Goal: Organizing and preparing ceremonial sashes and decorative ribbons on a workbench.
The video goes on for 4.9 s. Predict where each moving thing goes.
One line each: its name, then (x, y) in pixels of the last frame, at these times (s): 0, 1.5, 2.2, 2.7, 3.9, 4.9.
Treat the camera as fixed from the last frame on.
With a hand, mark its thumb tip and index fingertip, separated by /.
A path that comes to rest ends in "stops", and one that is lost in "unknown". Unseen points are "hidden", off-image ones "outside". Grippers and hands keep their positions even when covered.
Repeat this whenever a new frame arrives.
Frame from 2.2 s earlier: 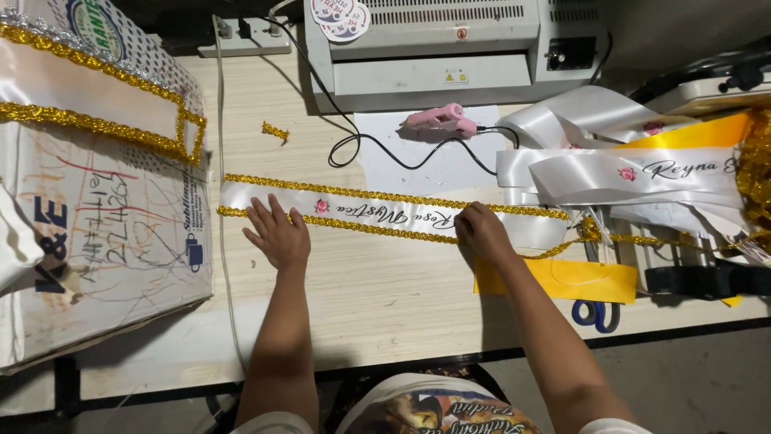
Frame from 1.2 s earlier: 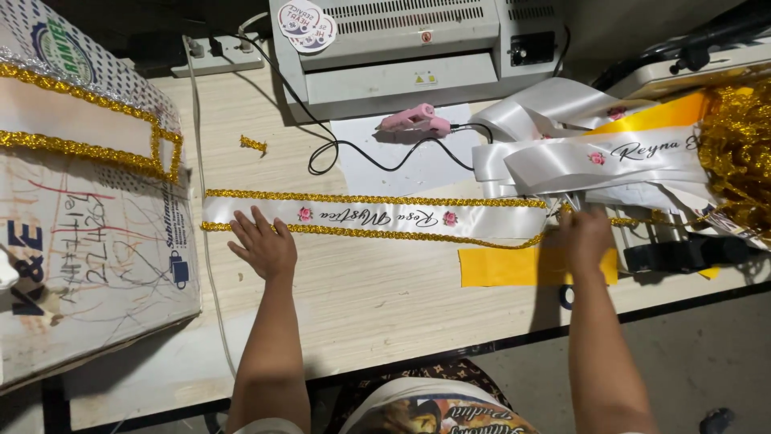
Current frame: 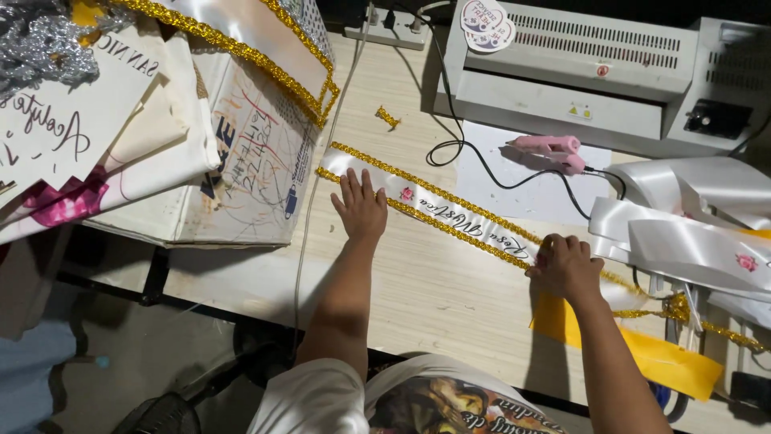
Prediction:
stack of white printed satin sashes: (711, 251) (711, 251) (711, 251) (711, 251) (750, 270) (744, 251)
white Rosa Mystica sash with gold edging: (464, 224) (477, 216) (483, 218) stops
long gold trim strand: (572, 293) (578, 275) (596, 270) (602, 271) (743, 287) (743, 287)
small gold trim scrap: (388, 118) (388, 118) (388, 118) (389, 114) (381, 260) (381, 260)
left hand: (382, 190)/(363, 169) (381, 188)/(358, 169) (381, 187)/(357, 167) (415, 153)/(401, 133) (661, 260)/(659, 254) outside/(765, 228)
right hand: (528, 272)/(549, 241) (557, 278)/(557, 271) (648, 278)/(646, 284) (640, 271)/(647, 264) (759, 316)/outside outside

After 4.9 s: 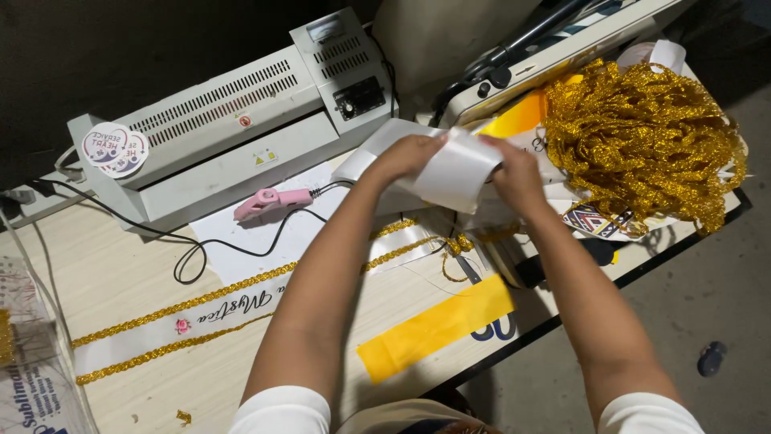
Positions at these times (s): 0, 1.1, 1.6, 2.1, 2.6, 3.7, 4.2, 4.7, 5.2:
stack of white printed satin sashes: (455, 169) (448, 140) (320, 259) (217, 351) (268, 286) (285, 270) (289, 265) (282, 269) (298, 276)
left hand: (444, 140)/(443, 150) (541, 176)/(523, 115) (293, 288)/(280, 211) (54, 403)/(48, 365) (86, 375)/(74, 362) (154, 360)/(142, 353) (145, 360)/(139, 348) (97, 358)/(94, 354) (107, 356)/(97, 349)
right hand: (495, 167)/(480, 137) (475, 134)/(501, 80) (358, 287)/(339, 213) (347, 322)/(345, 314) (390, 234)/(395, 223) (402, 229)/(407, 225) (415, 224)/(412, 214) (431, 204)/(435, 199) (417, 215)/(422, 203)

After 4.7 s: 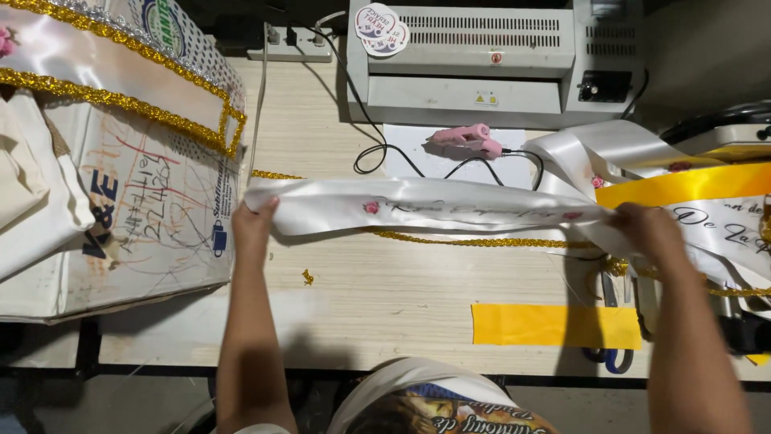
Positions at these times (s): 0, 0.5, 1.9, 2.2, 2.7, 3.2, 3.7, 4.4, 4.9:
stack of white printed satin sashes: (440, 207) (439, 222) (445, 223) (441, 226) (451, 223) stops
left hand: (276, 200)/(273, 196) (271, 203)/(263, 194) (266, 241)/(274, 228) (256, 236)/(261, 224) (344, 198)/(347, 190) (364, 212)/(365, 190) (363, 202)/(363, 205) (355, 213)/(352, 215) (349, 212)/(345, 201)
right hand: (609, 220)/(613, 217) (579, 224)/(586, 216) (371, 227)/(361, 192) (382, 217)/(378, 207) (408, 231)/(400, 208) (409, 235)/(404, 212) (406, 225)/(407, 208) (405, 216)/(406, 203) (405, 238)/(402, 221)

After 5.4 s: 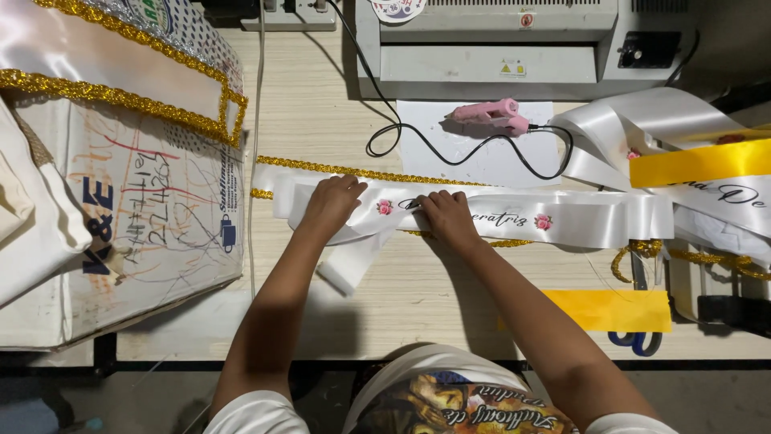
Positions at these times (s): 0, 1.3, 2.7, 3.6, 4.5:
left hand: (356, 203)/(363, 185) (371, 205)/(368, 208) (359, 202)/(361, 199) (333, 216)/(327, 188) (339, 231)/(341, 230)

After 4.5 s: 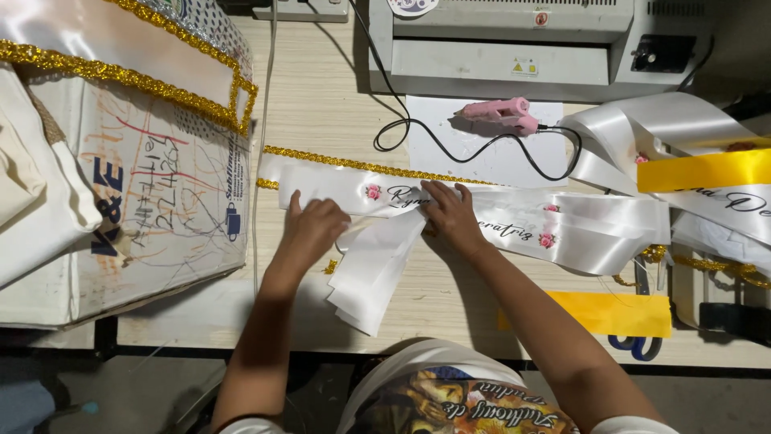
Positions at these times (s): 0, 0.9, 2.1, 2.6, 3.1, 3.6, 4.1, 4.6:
left hand: (346, 226)/(347, 225) (360, 210)/(357, 170) (356, 241)/(349, 250) (363, 206)/(355, 181) (342, 203)/(346, 196) (331, 220)/(327, 191) (318, 221)/(321, 218) (337, 263)/(335, 264)

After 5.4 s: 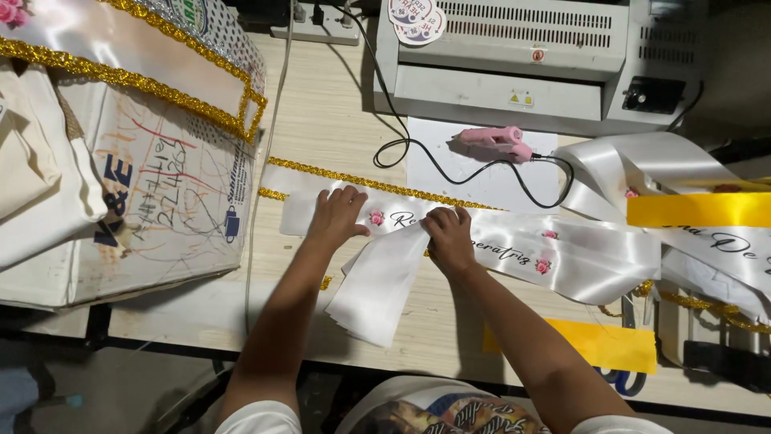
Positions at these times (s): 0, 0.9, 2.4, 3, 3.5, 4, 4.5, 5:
stack of white printed satin sashes: (477, 241) (478, 241) (503, 241) (462, 228) (475, 186) (473, 191) (466, 203) (466, 198)
left hand: (367, 234)/(362, 199) (369, 229)/(364, 215) (417, 210)/(422, 203) (363, 207)/(372, 200) (349, 179)/(364, 167) (340, 175)/(349, 171) (316, 177)/(327, 173) (322, 178)/(328, 173)
right hand: (436, 237)/(422, 222) (432, 236)/(425, 217) (448, 222)/(443, 201) (552, 242)/(555, 241) (601, 208)/(603, 208) (596, 223)/(600, 218) (616, 226)/(612, 217) (617, 228)/(614, 216)

